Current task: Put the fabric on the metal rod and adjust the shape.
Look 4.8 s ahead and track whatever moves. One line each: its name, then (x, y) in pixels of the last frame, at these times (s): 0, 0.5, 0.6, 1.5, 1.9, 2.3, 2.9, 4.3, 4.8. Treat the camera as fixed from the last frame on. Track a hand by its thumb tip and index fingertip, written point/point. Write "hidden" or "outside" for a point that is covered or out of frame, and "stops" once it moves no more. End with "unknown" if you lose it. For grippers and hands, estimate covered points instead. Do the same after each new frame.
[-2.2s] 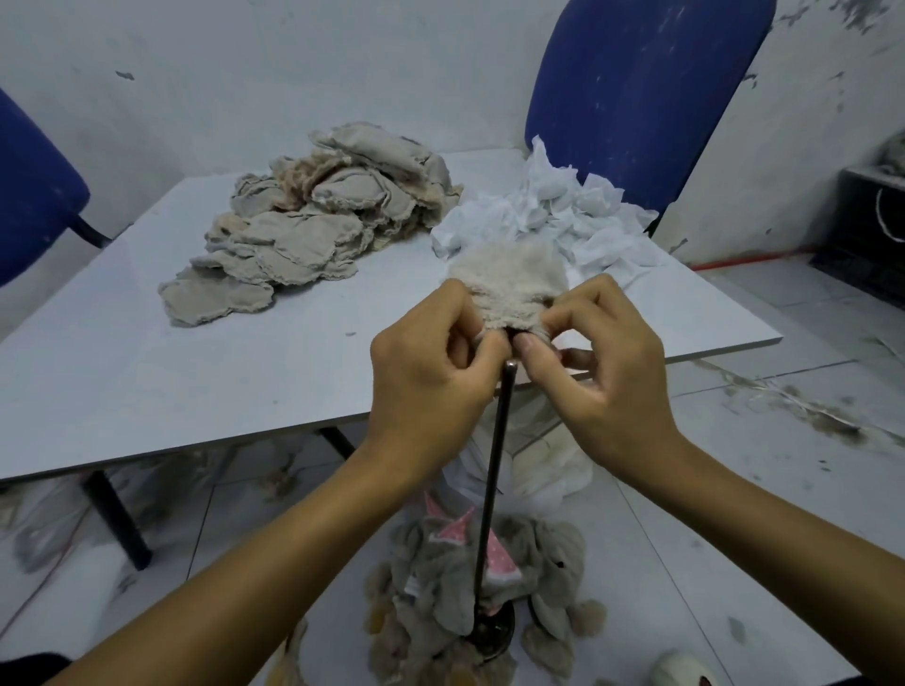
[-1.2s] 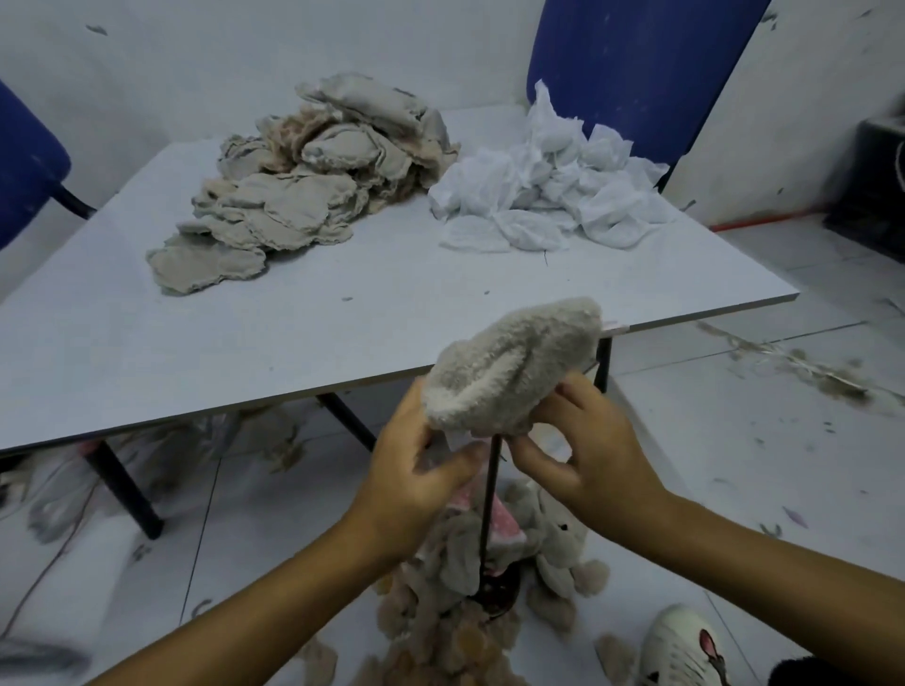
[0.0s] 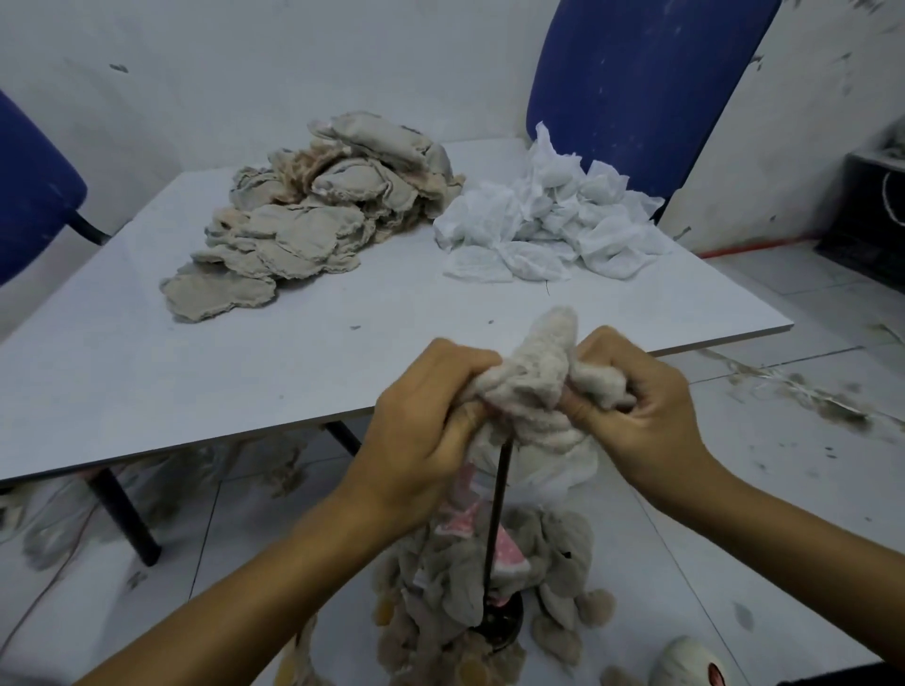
grey plush elephant skin with pink hat: (540, 382) (537, 392) (529, 397) (517, 389) (509, 404) (496, 387) (500, 418) (452, 279) (454, 315)
left hand: (488, 381)/(504, 376) (533, 400)/(515, 393) (524, 409)/(514, 419) (478, 382)/(485, 379) (520, 438)/(498, 358) (449, 403)/(440, 391) (481, 442)/(465, 442) (422, 259)/(407, 260) (441, 303)/(435, 290)
right hand: (542, 390)/(567, 395) (541, 383)/(569, 394) (533, 390)/(562, 400) (550, 368)/(554, 341) (497, 436)/(499, 361) (532, 415)/(535, 382) (518, 433)/(518, 405) (479, 279)/(469, 229) (516, 297)/(494, 250)

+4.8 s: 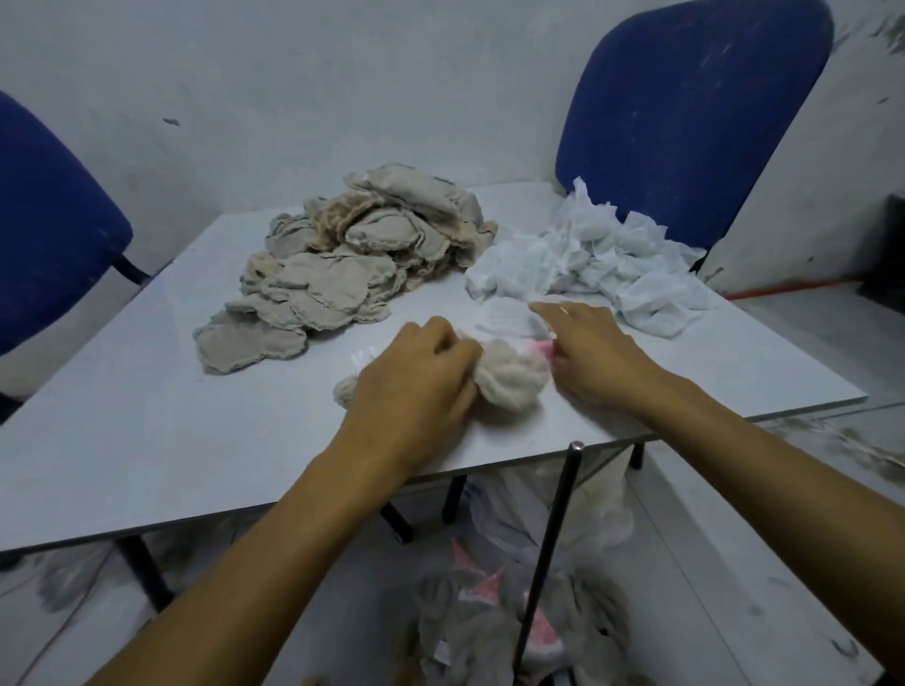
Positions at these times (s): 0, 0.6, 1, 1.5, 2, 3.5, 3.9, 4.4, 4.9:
grey plush elephant skin with pink hat: (488, 375) (479, 375) (493, 391) (476, 424) (473, 407) (473, 416) (472, 416) (482, 417) (461, 409)
small white fabric pouch: hidden (560, 299) (531, 300) (509, 349) (500, 353) (491, 362) (504, 363) (521, 364) hidden
left hand: (478, 368)/(471, 353) (454, 365)/(460, 366) (484, 351)/(469, 363) (501, 375)/(486, 369) (471, 351)/(470, 333) (466, 351)/(484, 347) (465, 346)/(485, 344) (485, 343)/(501, 339) (463, 338)/(479, 328)
right hand: (553, 355)/(529, 304) (570, 300)/(567, 289) (509, 313)/(517, 267) (512, 371)/(504, 324) (485, 360)/(488, 342) (480, 364)/(468, 353) (480, 366)/(472, 357) (494, 360)/(494, 340) (500, 380)/(478, 364)

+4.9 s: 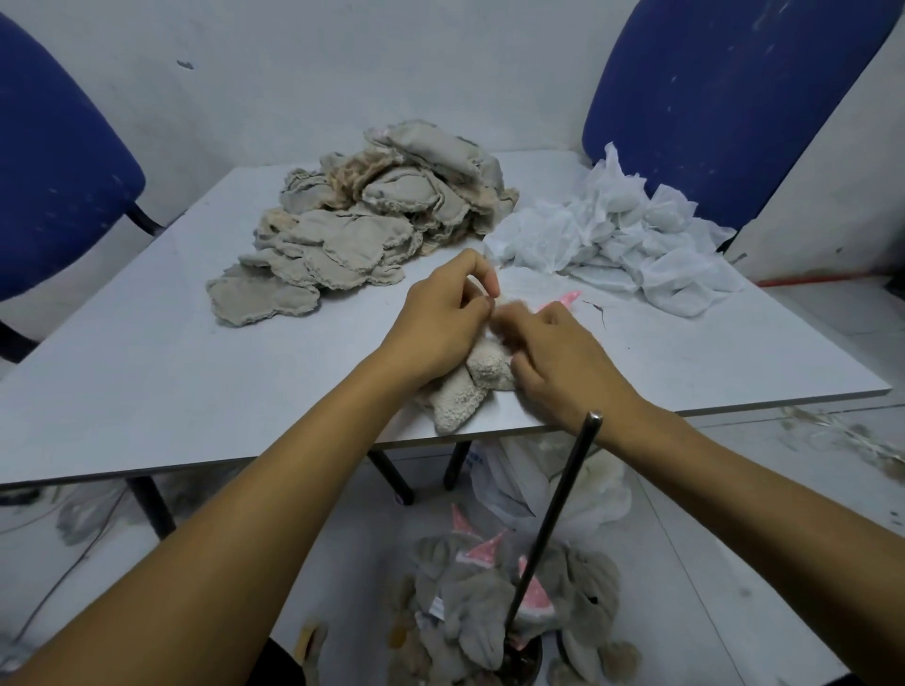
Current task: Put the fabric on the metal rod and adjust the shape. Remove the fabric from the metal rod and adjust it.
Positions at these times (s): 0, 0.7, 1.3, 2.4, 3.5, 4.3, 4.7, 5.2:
grey plush elephant skin with pink hat: (474, 375) (478, 381) (527, 313) (516, 604) stops
grey plush elephant skin with pink hat: (346, 243) (346, 243) (346, 243) (346, 243) (478, 369) (510, 387) (534, 393) (594, 412)
left hand: (479, 304)/(497, 294) (484, 321)/(465, 333) (457, 309)/(447, 281) (388, 334)/(390, 295) (462, 341)/(454, 317) (499, 329)/(489, 358) (515, 409)/(495, 398) (579, 411)/(536, 416)
right hand: (515, 349)/(493, 331) (517, 346)/(531, 261) (598, 332)/(639, 198) (533, 387)/(511, 367) (491, 352)/(487, 353) (506, 372)/(535, 377) (529, 405)/(557, 413) (603, 439)/(610, 412)

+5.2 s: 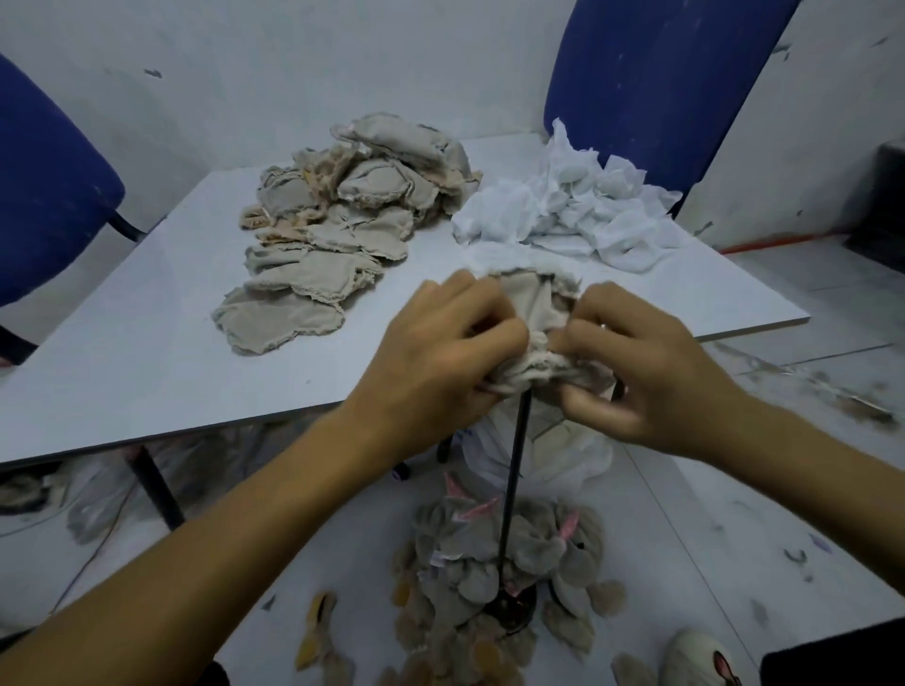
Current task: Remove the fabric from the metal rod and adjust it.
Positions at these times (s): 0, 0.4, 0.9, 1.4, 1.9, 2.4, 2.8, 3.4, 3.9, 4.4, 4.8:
grey plush elephant skin with pink hat: (534, 337) (531, 415) (536, 239) (527, 271) (533, 279) (533, 385) (520, 407) (533, 229) (551, 253) (506, 265) (539, 269)
left hand: (527, 343)/(491, 350) (501, 428)/(489, 426) (549, 244)/(519, 256) (513, 276)/(501, 280) (534, 301)/(512, 305) (495, 421)/(487, 426) (505, 465)/(526, 424) (519, 252)/(505, 257) (578, 299)/(557, 298) (488, 280)/(484, 283) (556, 321)/(535, 312)
right hand: (552, 369)/(557, 345) (520, 433)/(545, 406) (536, 231)/(563, 250) (532, 278)/(563, 290) (543, 286)/(548, 298) (540, 420)/(540, 421) (529, 461)/(524, 436) (549, 296)/(541, 279) (563, 265)/(566, 267) (508, 308)/(510, 303) (548, 297)/(556, 300)

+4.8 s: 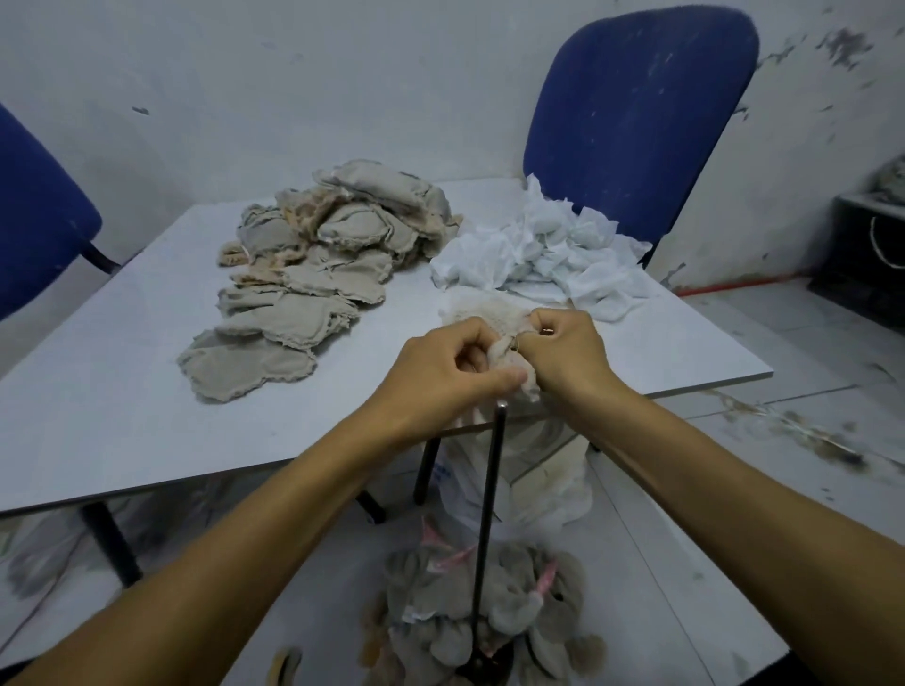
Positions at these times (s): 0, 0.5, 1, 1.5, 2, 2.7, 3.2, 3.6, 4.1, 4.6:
grey plush elephant skin with pink hat: (502, 339) (485, 319) (517, 329) (520, 355) (532, 367) (473, 318) (466, 378) (430, 356) (415, 365) (441, 343)
left hand: (526, 378)/(505, 369) (476, 357)/(463, 352) (486, 409)/(485, 399) (464, 415)/(478, 403) (488, 432)/(484, 424) (466, 390)/(459, 395) (456, 343)/(455, 326) (400, 304)/(407, 305) (377, 288)/(395, 313) (416, 331)/(434, 309)
right hand: (520, 349)/(528, 353) (480, 368)/(499, 364) (528, 406)/(540, 381) (531, 419)/(532, 411) (518, 450)/(522, 420) (501, 354)/(515, 358) (487, 335)/(499, 322) (448, 348)/(462, 327) (480, 330)/(486, 322) (515, 321)/(503, 303)

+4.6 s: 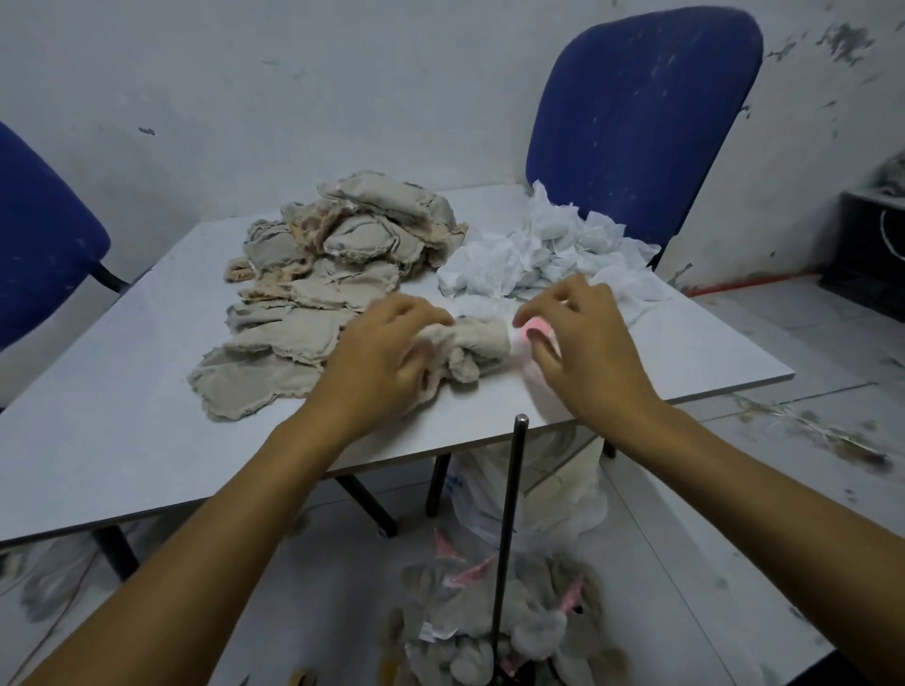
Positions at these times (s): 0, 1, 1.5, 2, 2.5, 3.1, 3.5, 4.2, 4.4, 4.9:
grey plush elephant skin with pink hat: (452, 354) (516, 405) (503, 373) (508, 453) (521, 451) (538, 461) (522, 465) (524, 447) (524, 475) (524, 482)
left hand: (427, 342)/(444, 319) (476, 369)/(483, 337) (499, 370)/(468, 343) (514, 505)/(516, 447) (474, 458)/(468, 454) (499, 465)/(518, 384) (518, 476)/(497, 452) (524, 443)/(527, 430) (519, 475)/(481, 476) (514, 478)/(517, 419)
right hand: (527, 330)/(514, 312) (514, 362)/(530, 330) (522, 373)/(525, 344) (516, 482)/(517, 445) (529, 452)/(538, 395) (527, 463)/(550, 389) (515, 464)/(564, 465) (538, 437)/(572, 452) (516, 492)/(547, 492) (503, 491)/(520, 477)

